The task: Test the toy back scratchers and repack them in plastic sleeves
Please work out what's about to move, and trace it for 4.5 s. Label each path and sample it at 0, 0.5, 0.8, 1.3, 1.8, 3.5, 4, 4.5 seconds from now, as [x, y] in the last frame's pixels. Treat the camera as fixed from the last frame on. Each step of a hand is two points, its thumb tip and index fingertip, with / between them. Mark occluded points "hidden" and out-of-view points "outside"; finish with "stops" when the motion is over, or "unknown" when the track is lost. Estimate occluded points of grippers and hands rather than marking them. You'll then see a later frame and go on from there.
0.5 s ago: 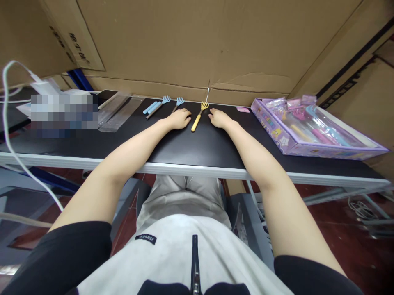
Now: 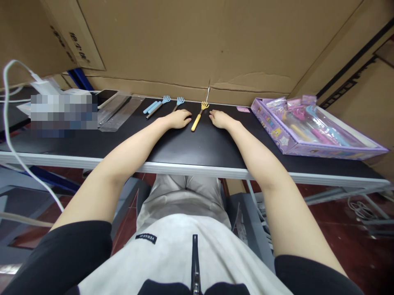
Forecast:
yellow telescopic back scratcher: [199, 116] [200, 116] [202, 109] [212, 104] [205, 99] [201, 91] [199, 91] [201, 95]
left hand: [189, 120]/[192, 117] [198, 124]/[193, 125] [194, 121]/[192, 123] [197, 120]/[194, 119] [198, 107]/[193, 109] unknown
right hand: [210, 116]/[208, 114] [210, 116]/[207, 115] [209, 109]/[207, 113] [218, 83]/[223, 96] [210, 86]/[216, 94] [222, 81]/[227, 91] [248, 70]/[245, 90] [214, 79]/[218, 93]

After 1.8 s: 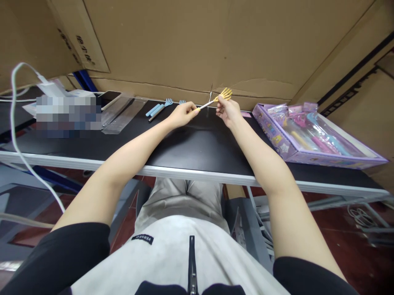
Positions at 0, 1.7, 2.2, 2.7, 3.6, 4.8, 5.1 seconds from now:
yellow telescopic back scratcher: [207, 104] [203, 95] [202, 96] [204, 100] [209, 95] [207, 104] [210, 113]
right hand: [212, 91]/[218, 99] [224, 87]/[229, 96] [251, 76]/[247, 96] [217, 85]/[220, 98] [254, 81]/[252, 94] [219, 81]/[221, 94] [214, 94]/[216, 103]

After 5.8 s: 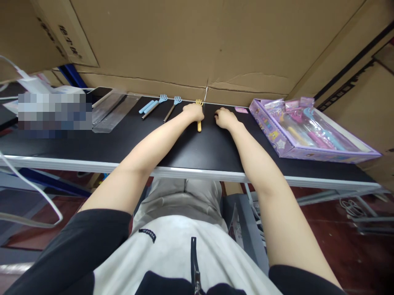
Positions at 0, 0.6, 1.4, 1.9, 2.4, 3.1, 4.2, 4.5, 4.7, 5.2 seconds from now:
clear plastic sleeve: [116, 114] [116, 114] [116, 114] [116, 114] [122, 109] [143, 97] [165, 95] [167, 97] [172, 104] [164, 114]
left hand: [201, 118]/[199, 113] [170, 101]/[169, 96] [167, 113]/[168, 109] [127, 103]/[115, 93] [144, 106]/[113, 102] [158, 70]/[152, 65] [170, 79]/[168, 76] [155, 77]/[148, 75] [175, 95]/[158, 60] [183, 117]/[187, 115]
right hand: [216, 117]/[214, 115] [216, 114]/[215, 112] [216, 116]/[214, 112] [216, 116]/[214, 113] [216, 117]/[214, 113] [213, 112]/[212, 105] [186, 111]/[197, 114] [190, 113]/[200, 115] [191, 115]/[200, 116] [191, 118]/[195, 116]

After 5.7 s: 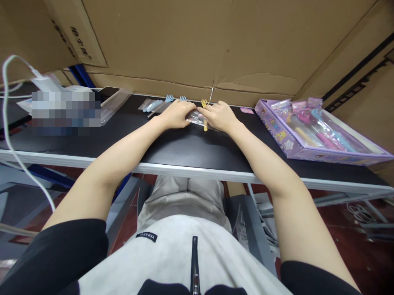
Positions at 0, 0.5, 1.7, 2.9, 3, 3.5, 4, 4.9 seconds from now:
yellow telescopic back scratcher: [205, 116] [205, 116] [219, 104] [209, 116] [206, 116] [199, 110] [195, 111] [183, 108]
clear plastic sleeve: [171, 111] [176, 113] [163, 111] [164, 115] [164, 115] [164, 101] [168, 106] [176, 109]
left hand: [189, 119]/[195, 113] [183, 118]/[183, 116] [178, 119]/[173, 110] [194, 123]/[193, 117] [194, 123]/[194, 118] [186, 118]/[185, 99] [173, 107]/[175, 106] [182, 112]/[186, 112]
right hand: [200, 114]/[197, 111] [204, 115]/[200, 113] [224, 109]/[226, 109] [212, 118]/[215, 117] [208, 119]/[210, 117] [204, 115]/[206, 114] [208, 117]/[213, 116] [204, 115]/[208, 115]

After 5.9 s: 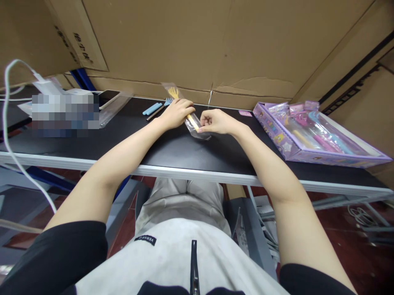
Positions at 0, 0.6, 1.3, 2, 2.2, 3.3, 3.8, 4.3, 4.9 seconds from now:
yellow telescopic back scratcher: [185, 111] [195, 119] [197, 120] [195, 121] [193, 121] [180, 117] [177, 117] [183, 119] [180, 120]
clear plastic sleeve: [185, 111] [195, 122] [197, 121] [194, 123] [193, 122] [180, 118] [177, 117] [183, 119] [180, 120]
blue back scratcher with bare metal shaft: [180, 106] [180, 106] [180, 106] [180, 106] [180, 106] [179, 108] [169, 105] stops
left hand: [187, 115]/[196, 114] [191, 125]/[199, 120] [194, 131]/[201, 126] [192, 124]/[199, 122] [192, 124]/[198, 123] [181, 118]/[181, 114] [178, 118]/[176, 114] [181, 121]/[182, 121] [176, 122]/[178, 124]
right hand: [195, 132]/[200, 127] [194, 132]/[190, 132] [195, 132]/[192, 131] [196, 130]/[193, 130] [198, 127]/[197, 127] [203, 127]/[201, 128] [204, 127]/[201, 128] [219, 116]/[217, 117] [247, 115]/[245, 112]

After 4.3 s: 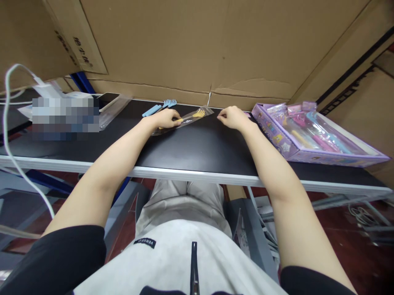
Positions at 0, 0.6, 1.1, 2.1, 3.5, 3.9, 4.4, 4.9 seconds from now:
yellow telescopic back scratcher: [182, 120] [180, 122] [179, 122] [180, 123] [173, 124] [171, 124] [169, 124] [167, 126]
clear plastic sleeve: [182, 120] [180, 122] [179, 122] [181, 123] [171, 126] [169, 125] [167, 125] [165, 127]
small pink label card: [247, 115] [243, 113] [242, 113] [239, 100] [214, 113] [214, 116] [213, 117] [212, 112]
left hand: [180, 123]/[181, 122] [176, 124]/[178, 125] [175, 124]/[177, 125] [174, 126]/[176, 126] [207, 123]/[213, 119] [206, 126]/[213, 122] [204, 125]/[205, 116] [203, 116]/[204, 118]
right hand: [218, 117]/[217, 118] [246, 116]/[244, 113] [239, 115]/[241, 114] [238, 105]/[239, 103] [213, 115]/[217, 115] [216, 118]/[218, 119] [213, 124]/[215, 116] [210, 116]/[215, 108]

